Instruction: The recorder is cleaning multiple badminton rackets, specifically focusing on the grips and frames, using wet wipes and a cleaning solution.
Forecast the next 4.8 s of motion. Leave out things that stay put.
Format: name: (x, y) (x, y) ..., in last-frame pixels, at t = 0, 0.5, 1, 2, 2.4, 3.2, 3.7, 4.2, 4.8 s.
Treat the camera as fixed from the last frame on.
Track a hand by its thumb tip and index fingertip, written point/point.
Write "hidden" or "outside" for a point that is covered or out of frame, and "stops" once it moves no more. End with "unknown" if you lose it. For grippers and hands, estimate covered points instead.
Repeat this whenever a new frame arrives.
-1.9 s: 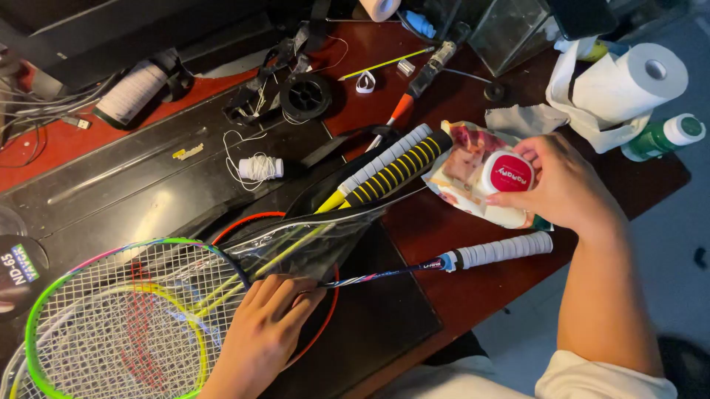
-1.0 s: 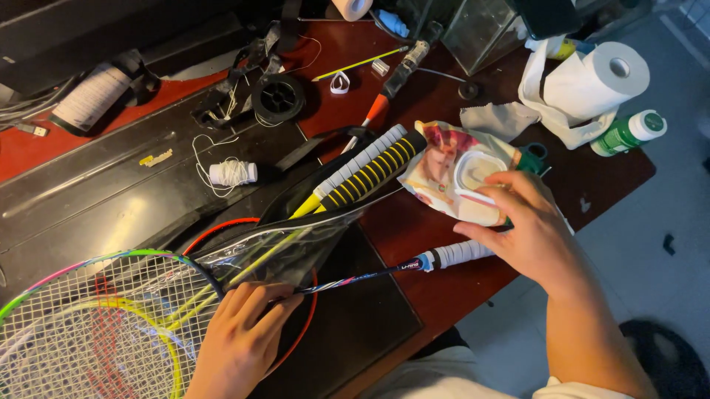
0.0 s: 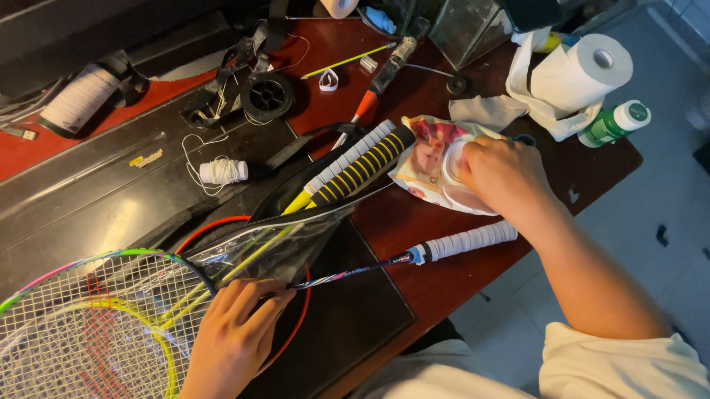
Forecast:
wet wipes pack with red lid: (449, 164) (451, 166) (448, 165) (469, 158) (464, 157) (471, 162) (411, 162) stops
white wet wipe: hidden hidden hidden (463, 151) (457, 154) (606, 148) (434, 174) (448, 146) (338, 183)
spray bottle with white nozzle: (80, 99) (80, 99) (80, 99) (80, 99) (80, 99) (80, 99) (80, 99) (75, 105) (126, 138)
left hand: (272, 319)/(289, 289) (271, 314)/(286, 291) (348, 291)/(364, 263) (423, 189)/(438, 163) (424, 191)/(440, 164) (457, 185)/(436, 157) (388, 155)/(382, 136) (76, 117)/(65, 113) (162, 160)/(108, 131)
right hand: (465, 162)/(478, 166) (470, 169)/(472, 166) (466, 170)/(473, 171) (478, 150)/(484, 154) (466, 166)/(464, 155) (696, 117)/(681, 119) (439, 171)/(437, 162) (452, 139)/(454, 134) (353, 147)/(349, 145)

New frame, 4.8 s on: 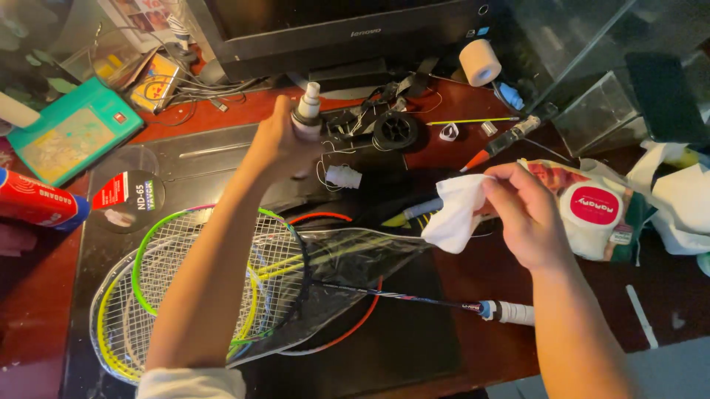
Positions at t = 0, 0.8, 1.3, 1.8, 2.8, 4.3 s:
green-framed badminton racket: (253, 275) (253, 275) (253, 275) (253, 275) (253, 275) (201, 163)
white wet wipe: (457, 211) (411, 235) (414, 240) (413, 238) (427, 234) (437, 294)
spray bottle with white nozzle: (306, 120) (372, 226) (372, 228) (371, 228) (276, 147) (194, 124)
left hand: (321, 144)/(295, 111) (403, 226)/(384, 228) (405, 241)/(370, 222) (399, 240)/(367, 223) (305, 149)/(274, 136) (306, 357)/(298, 349)
right hand: (485, 185)/(480, 182) (455, 214)/(423, 203) (460, 220)/(436, 202) (457, 219)/(434, 202) (472, 208)/(450, 201) (440, 307)/(437, 296)

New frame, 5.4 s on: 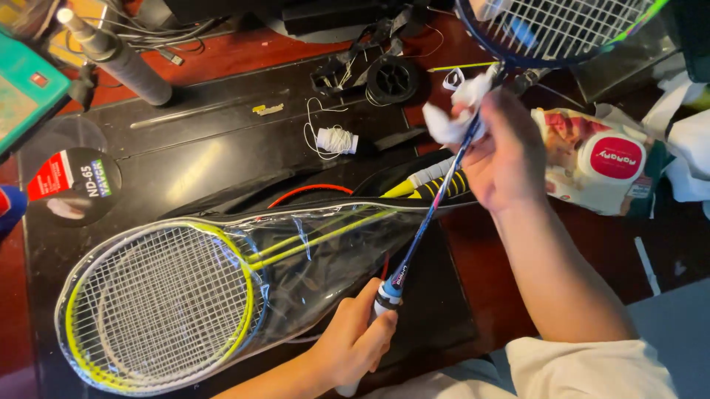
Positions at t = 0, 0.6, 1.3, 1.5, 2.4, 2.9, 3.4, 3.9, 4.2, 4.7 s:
green-framed badminton racket: (549, 17) (407, 173) (405, 193) (404, 195) (447, 210) (478, 180) (485, 163) (416, 164) (474, 166) (447, 161)
white wet wipe: (460, 111) (362, 265) (380, 253) (374, 259) (474, 157) (504, 140) (455, 191) (369, 257) (533, 128) (398, 249)
left hand: (391, 314)/(390, 314) (361, 310)/(386, 314) (378, 319)/(385, 297) (374, 317)/(380, 311) (386, 331)/(395, 322) (381, 328)/(388, 323) (384, 326)/(388, 322) (364, 306)/(379, 301) (385, 326)/(387, 327) (382, 321)/(383, 322)
right hand: (495, 101)/(484, 94) (389, 272)/(369, 251) (393, 268)/(379, 246) (387, 283)/(369, 256) (480, 169)/(471, 156) (515, 145)/(506, 130) (470, 185)/(458, 174) (394, 276)/(371, 257) (555, 110)/(540, 120) (414, 239)/(401, 228)

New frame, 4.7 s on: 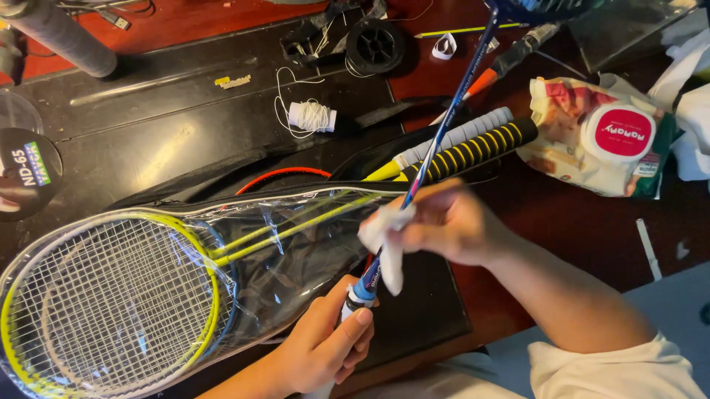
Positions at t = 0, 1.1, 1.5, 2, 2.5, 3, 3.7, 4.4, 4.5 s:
green-framed badminton racket: (440, 139) (424, 79) (426, 76) (420, 97) (398, 102) (400, 102) (378, 101) (357, 102) (349, 101)
white wet wipe: (386, 238) (368, 248) (373, 242) (379, 260) (382, 242) (373, 243) (387, 246) (458, 164) (444, 171)
left hand: (370, 314)/(370, 314) (362, 322)/(376, 307) (381, 279)/(400, 274) (368, 292)/(368, 312) (359, 292)/(365, 312) (359, 290)/(357, 316) (358, 292)/(354, 317) stops
right hand: (403, 227)/(388, 214) (385, 229)/(377, 231) (389, 222)/(380, 225) (391, 243)/(388, 242) (399, 260)/(393, 206) (405, 270)/(373, 214) (410, 242)/(396, 212) (463, 160)/(459, 155) (447, 174)/(447, 177)

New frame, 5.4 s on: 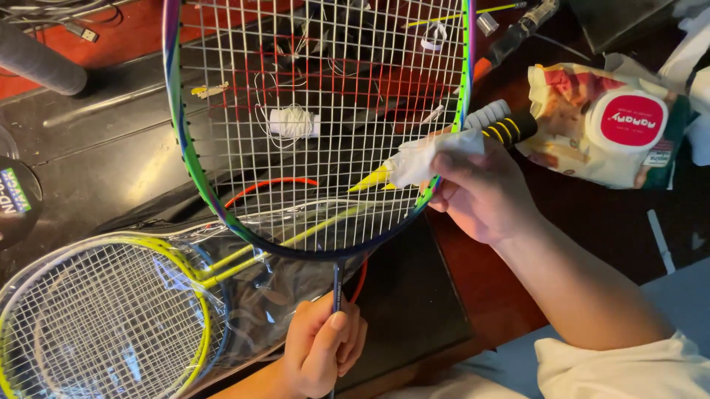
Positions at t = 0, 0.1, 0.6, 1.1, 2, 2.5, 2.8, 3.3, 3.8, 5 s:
green-framed badminton racket: (318, 105) (318, 104) (296, 112) (356, 113) (305, 106) (334, 111) (343, 115) (400, 138) (423, 154) (420, 182)
white wet wipe: (430, 157) (431, 161) (394, 200) (456, 137) (369, 227) (367, 233) (430, 186) (500, 49) outside (368, 78)
left hand: (338, 313)/(341, 341) (336, 312)/(341, 340) (315, 277)/(336, 285) (345, 281)/(353, 315) (323, 264)/(341, 278) (322, 271)/(338, 304) (332, 276)/(342, 308) (367, 284)/(371, 316) (376, 287)/(378, 319) (387, 289)/(384, 311)
right hand: (443, 163)/(436, 149) (443, 167)/(431, 152) (406, 217)/(380, 204) (461, 148)/(435, 137) (373, 239)/(338, 232) (365, 240)/(337, 223) (431, 192)/(408, 187) (506, 69)/(492, 52) (431, 4)/outside (390, 80)/(374, 68)

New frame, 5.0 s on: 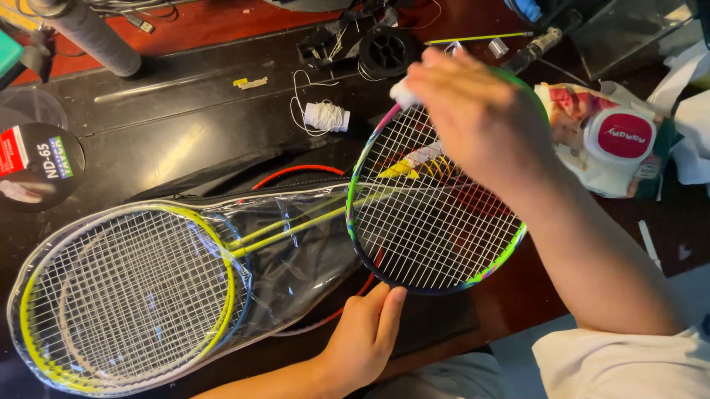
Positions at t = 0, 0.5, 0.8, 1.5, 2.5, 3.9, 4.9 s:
green-framed badminton racket: (438, 194) (458, 157) (443, 152) (431, 163) (395, 147) (400, 137) (413, 108)
white wet wipe: (405, 93) (342, 242) (358, 262) (423, 44) (371, 88) (453, 46) (380, 231)
left hand: (401, 293)/(396, 315) (399, 290)/(397, 304) (390, 293)/(390, 314) (396, 288)/(396, 295) (387, 275)/(381, 293) (382, 272)/(378, 291) (348, 255)/(358, 259)
right hand: (424, 96)/(411, 84) (367, 252)/(344, 231) (391, 296)/(359, 274) (480, 74)/(457, 57) (390, 110)/(381, 83) (492, 21)/(489, 21) (423, 251)/(400, 209)

